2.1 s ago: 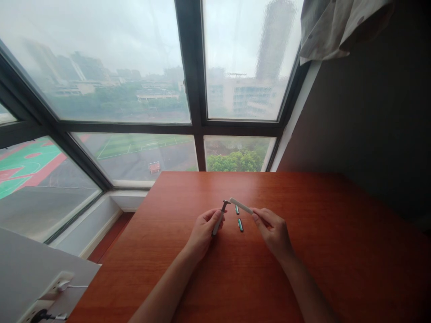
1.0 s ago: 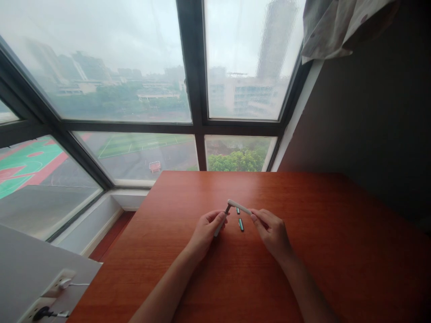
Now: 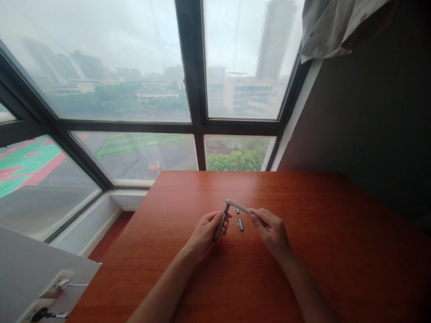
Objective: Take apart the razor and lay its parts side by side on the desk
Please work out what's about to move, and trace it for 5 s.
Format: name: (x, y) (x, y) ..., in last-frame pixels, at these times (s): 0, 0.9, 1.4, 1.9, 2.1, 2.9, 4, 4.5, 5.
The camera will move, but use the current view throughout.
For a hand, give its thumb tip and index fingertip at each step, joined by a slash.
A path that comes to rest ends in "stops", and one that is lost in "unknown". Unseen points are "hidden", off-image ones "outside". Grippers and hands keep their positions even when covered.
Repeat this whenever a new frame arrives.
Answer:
gray and chrome razor handle: (222, 223) (222, 211) (220, 209) (222, 210) (224, 212) (221, 217) stops
left hand: (224, 212)/(232, 217) (225, 214)/(225, 209) stops

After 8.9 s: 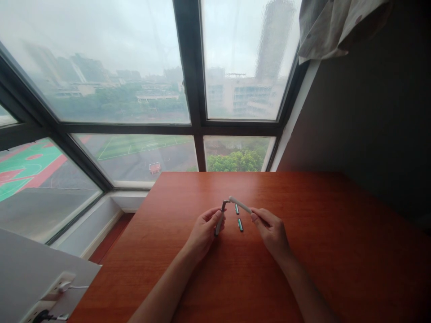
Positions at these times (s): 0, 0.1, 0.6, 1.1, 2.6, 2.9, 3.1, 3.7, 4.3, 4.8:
gray and chrome razor handle: (221, 219) (221, 219) (222, 219) (222, 213) (222, 211) (222, 211) (221, 210) (224, 211) stops
white toothbrush: (249, 211) (248, 211) (247, 211) (251, 211) (251, 212) (251, 210) (256, 207) (280, 215) (278, 215) (276, 216)
right hand: (252, 216)/(247, 213) (252, 217)/(247, 214) (251, 217)/(245, 214) (255, 216)/(249, 215) (255, 216)/(248, 213) (256, 214)/(249, 212) (258, 212)/(256, 209) (279, 215)/(277, 212) (279, 217)/(280, 217) (276, 218)/(278, 219)

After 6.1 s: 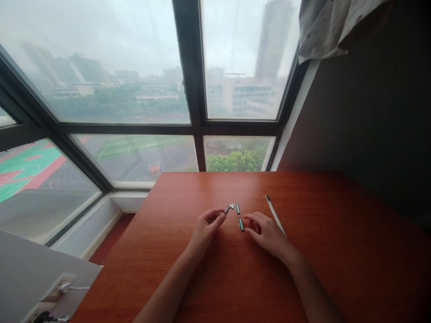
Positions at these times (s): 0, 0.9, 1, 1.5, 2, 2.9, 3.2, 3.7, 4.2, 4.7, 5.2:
gray and chrome razor handle: (226, 213) (224, 213) (223, 213) (223, 213) (233, 218) (234, 219) stops
black and green razor cartridge: (241, 225) (240, 225) (241, 226) (240, 222) (246, 213) stops
left hand: (228, 216)/(228, 211) (224, 213)/(229, 210) (223, 212)/(228, 210) (223, 211)/(229, 212) (232, 219)/(238, 223) (234, 222)/(239, 226) (234, 222)/(239, 227) (234, 221)/(239, 227) (233, 221)/(240, 221) stops
right hand: (250, 228)/(244, 220) (243, 232)/(239, 224) (243, 231)/(240, 225) (242, 229)/(239, 220) (249, 218)/(243, 207) (249, 219)/(243, 207) (249, 220)/(242, 208) (247, 221)/(243, 208) stops

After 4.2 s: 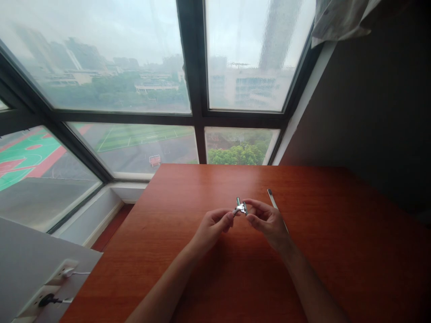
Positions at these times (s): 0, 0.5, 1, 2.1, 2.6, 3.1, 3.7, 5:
black and green razor cartridge: (245, 208) (246, 208) (247, 209) (246, 210) (245, 210) (245, 210) (243, 209) (228, 197)
left hand: (233, 214)/(240, 215) (235, 215)/(240, 218) (235, 216)/(242, 217) (236, 216)/(241, 220) (235, 216)/(238, 222) (235, 216)/(238, 222) (233, 215)/(234, 226) (234, 211)/(236, 207)
right hand: (247, 216)/(243, 202) (249, 215)/(244, 202) (249, 217)/(245, 202) (248, 218)/(244, 206) (248, 217)/(244, 205) (248, 217)/(244, 207) (246, 214)/(241, 204) (232, 218)/(229, 216)

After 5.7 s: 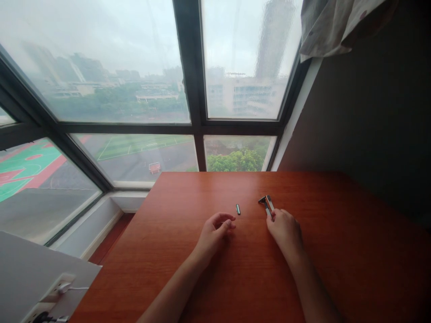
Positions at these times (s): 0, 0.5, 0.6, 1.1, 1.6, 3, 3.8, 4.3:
black and green razor cartridge: (238, 209) (238, 209) (238, 209) (238, 209) (239, 212) (289, 225) stops
right hand: (270, 215)/(271, 219) (269, 217)/(270, 218) (269, 217)/(270, 218) (248, 223)/(241, 211) (241, 218)/(240, 216) (293, 231)/(286, 219) (244, 220)/(242, 224) (232, 224)/(231, 230)

